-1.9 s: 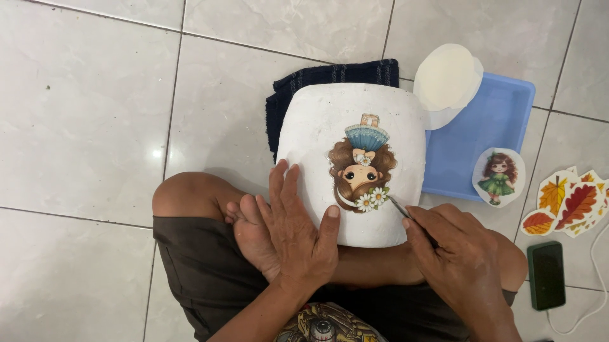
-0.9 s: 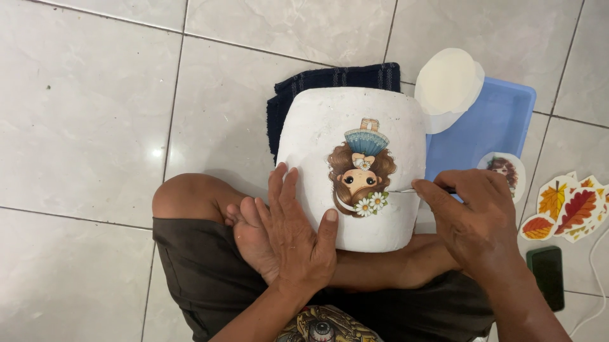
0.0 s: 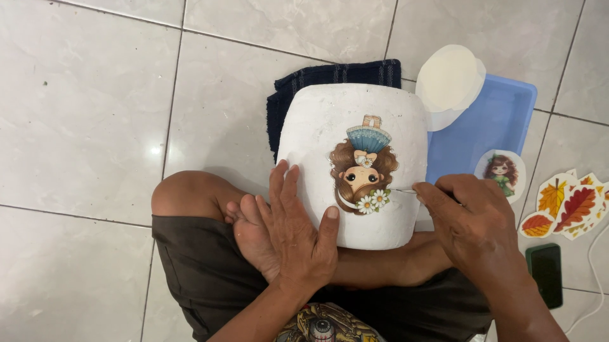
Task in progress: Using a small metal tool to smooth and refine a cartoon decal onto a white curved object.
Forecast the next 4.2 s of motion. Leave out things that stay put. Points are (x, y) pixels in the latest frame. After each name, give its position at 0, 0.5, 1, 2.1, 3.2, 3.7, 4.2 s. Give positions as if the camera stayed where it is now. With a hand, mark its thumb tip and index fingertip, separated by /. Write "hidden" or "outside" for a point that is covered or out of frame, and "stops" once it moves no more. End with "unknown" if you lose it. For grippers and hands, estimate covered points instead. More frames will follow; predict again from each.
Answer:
slim metal craft knife: (422, 194) (411, 208) (430, 196) (425, 185) (434, 144) (424, 137) (420, 137)
right hand: (428, 199)/(419, 188) (416, 219)/(414, 205) (435, 200)/(421, 188) (442, 193)/(415, 183) (418, 172)/(406, 170) (409, 167)/(398, 165) (409, 164)/(397, 164)

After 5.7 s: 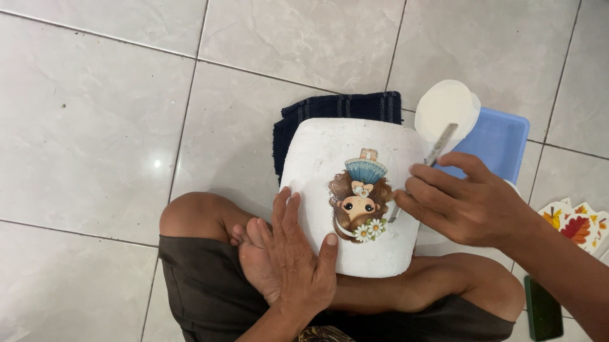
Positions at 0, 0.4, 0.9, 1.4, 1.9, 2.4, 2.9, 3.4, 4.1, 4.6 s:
slim metal craft knife: (426, 167) (425, 225) (442, 184) (440, 182) (439, 181) (440, 181) (440, 180) (438, 179) stops
right hand: (415, 194)/(403, 193) (439, 235)/(428, 218) (421, 206)/(408, 199) (419, 201)/(404, 199) (418, 201)/(404, 200) (418, 200)/(405, 201) (419, 199)/(405, 200) (419, 198)/(404, 200) (423, 196)/(411, 195) (424, 191)/(411, 193)

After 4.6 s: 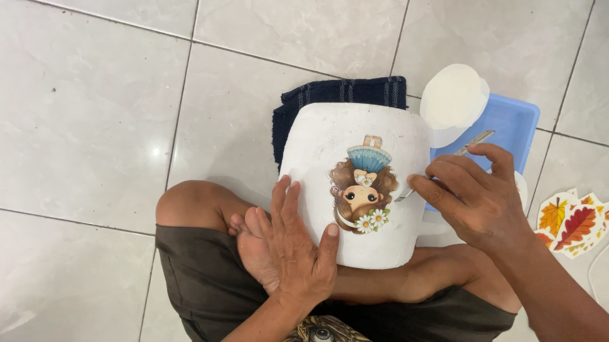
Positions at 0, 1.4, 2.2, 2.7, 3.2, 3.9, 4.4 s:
slim metal craft knife: (445, 165) (413, 207) (406, 218) (427, 198) (437, 181) stops
right hand: (429, 181)/(415, 184) (426, 217)/(414, 200) (410, 231)/(410, 211) (434, 206)/(426, 194) (435, 185)/(416, 183) stops

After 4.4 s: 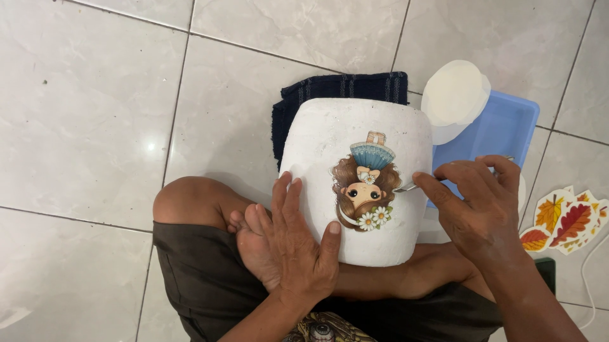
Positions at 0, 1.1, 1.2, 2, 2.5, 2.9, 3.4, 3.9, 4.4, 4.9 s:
slim metal craft knife: (441, 178) (442, 176) (444, 176) (452, 144) (427, 196) (420, 202) (418, 203) (418, 202) (419, 199) (418, 205)
right hand: (440, 181)/(419, 179) (447, 179)/(423, 178) (442, 175)/(423, 172) (435, 156)/(419, 160) (435, 206)/(427, 189) (421, 210)/(415, 191) (420, 211)/(414, 194) (420, 210)/(414, 195) (425, 208)/(420, 191) (422, 213)/(418, 198)

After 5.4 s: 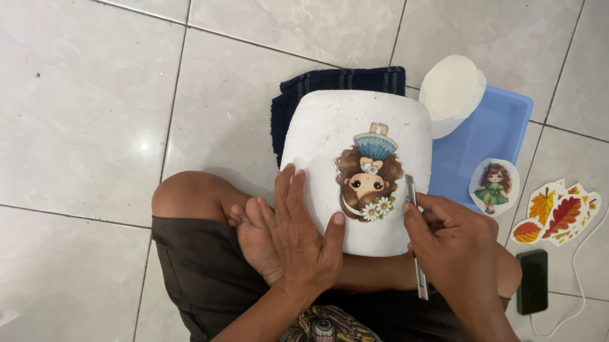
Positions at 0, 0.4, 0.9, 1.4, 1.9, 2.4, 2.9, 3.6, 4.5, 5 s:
slim metal craft knife: (417, 236) (419, 207) (423, 207) (421, 219) (422, 220) (416, 220) (419, 217) (422, 215) (438, 225) (435, 235)
right hand: (410, 212)/(416, 202) (420, 218)/(424, 206) (422, 216)/(425, 207) (419, 228)/(422, 221) (421, 229)/(425, 222) (416, 229)/(418, 222) (418, 226)/(421, 220) (424, 226)/(425, 217) (422, 225)/(423, 215) (422, 232)/(427, 220)

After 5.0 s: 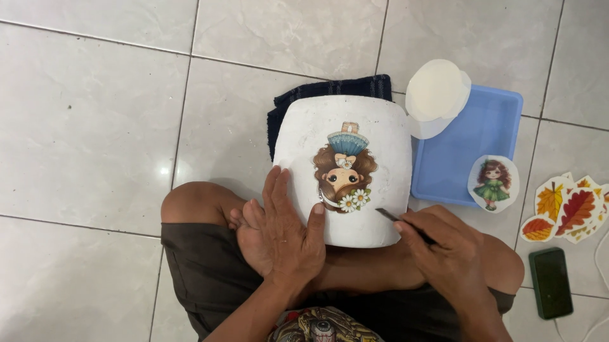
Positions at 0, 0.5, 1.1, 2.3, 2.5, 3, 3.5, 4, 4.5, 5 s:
slim metal craft knife: (411, 228) (418, 223) (424, 200) (421, 124) (421, 129) (432, 207) (410, 237) (361, 234) (363, 231) (360, 229)
left hand: (319, 206)/(285, 172) (318, 204)/(285, 171) (318, 205)/(284, 173) (282, 215)/(307, 192) (262, 211)/(293, 191) (268, 130)/(285, 142) (309, 104)/(304, 123) (342, 219)/(283, 142) (344, 208)/(280, 142) (343, 209)/(280, 140)
right hand: (399, 226)/(403, 214) (407, 221)/(411, 212) (412, 200)/(417, 190) (419, 107)/(412, 119) (419, 114)/(410, 121) (441, 186)/(428, 198) (409, 246)/(412, 241) (360, 241)/(366, 244) (363, 237)/(369, 236) (358, 235)/(363, 237)

